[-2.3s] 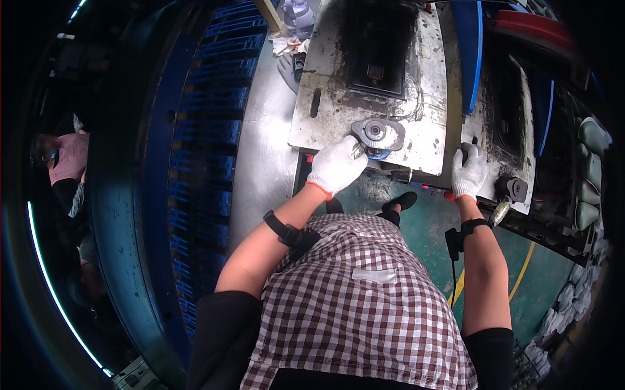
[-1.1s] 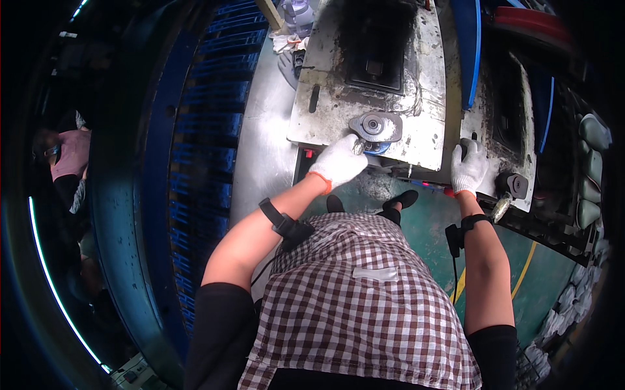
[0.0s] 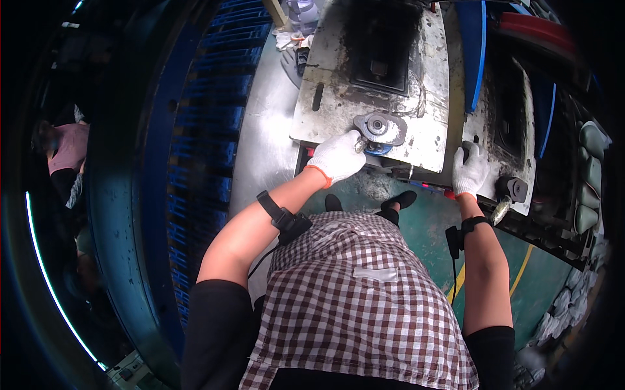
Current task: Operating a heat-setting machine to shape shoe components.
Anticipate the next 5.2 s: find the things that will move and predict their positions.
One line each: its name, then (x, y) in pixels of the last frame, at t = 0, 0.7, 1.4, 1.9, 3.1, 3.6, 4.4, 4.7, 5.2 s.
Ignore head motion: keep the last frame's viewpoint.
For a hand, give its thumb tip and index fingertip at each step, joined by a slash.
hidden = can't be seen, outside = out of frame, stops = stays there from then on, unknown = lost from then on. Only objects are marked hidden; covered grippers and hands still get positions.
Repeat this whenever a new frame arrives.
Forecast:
left hand: (359, 155)/(353, 147) (405, 152)/(406, 165) (358, 156)/(349, 145) (370, 160)/(369, 154) (388, 162)/(382, 170) (362, 154)/(358, 145) (366, 151)/(359, 144) stops

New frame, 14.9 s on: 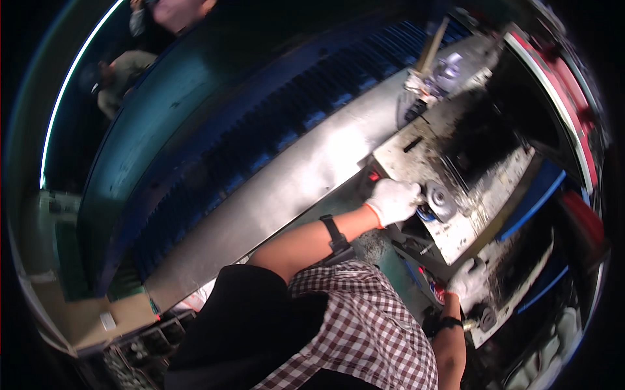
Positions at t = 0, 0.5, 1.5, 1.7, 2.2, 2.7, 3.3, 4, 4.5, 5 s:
left hand: (414, 202)/(410, 196) (412, 207)/(411, 195) (422, 178)/(417, 174) (411, 103)/(417, 116) (417, 82)/(418, 82) (424, 84)/(427, 70) (438, 149)/(445, 137) (439, 292)/(435, 296) (385, 150)/(388, 133) (399, 149)/(393, 132)
right hand: (472, 261)/(480, 260) (469, 267)/(473, 265) (470, 267)/(474, 267) (470, 255)/(479, 252) (355, 192)/(353, 181) (363, 185)/(333, 198) (472, 180)/(463, 175) (523, 203)/(528, 197) (482, 256)/(486, 255) (476, 264)/(481, 262)

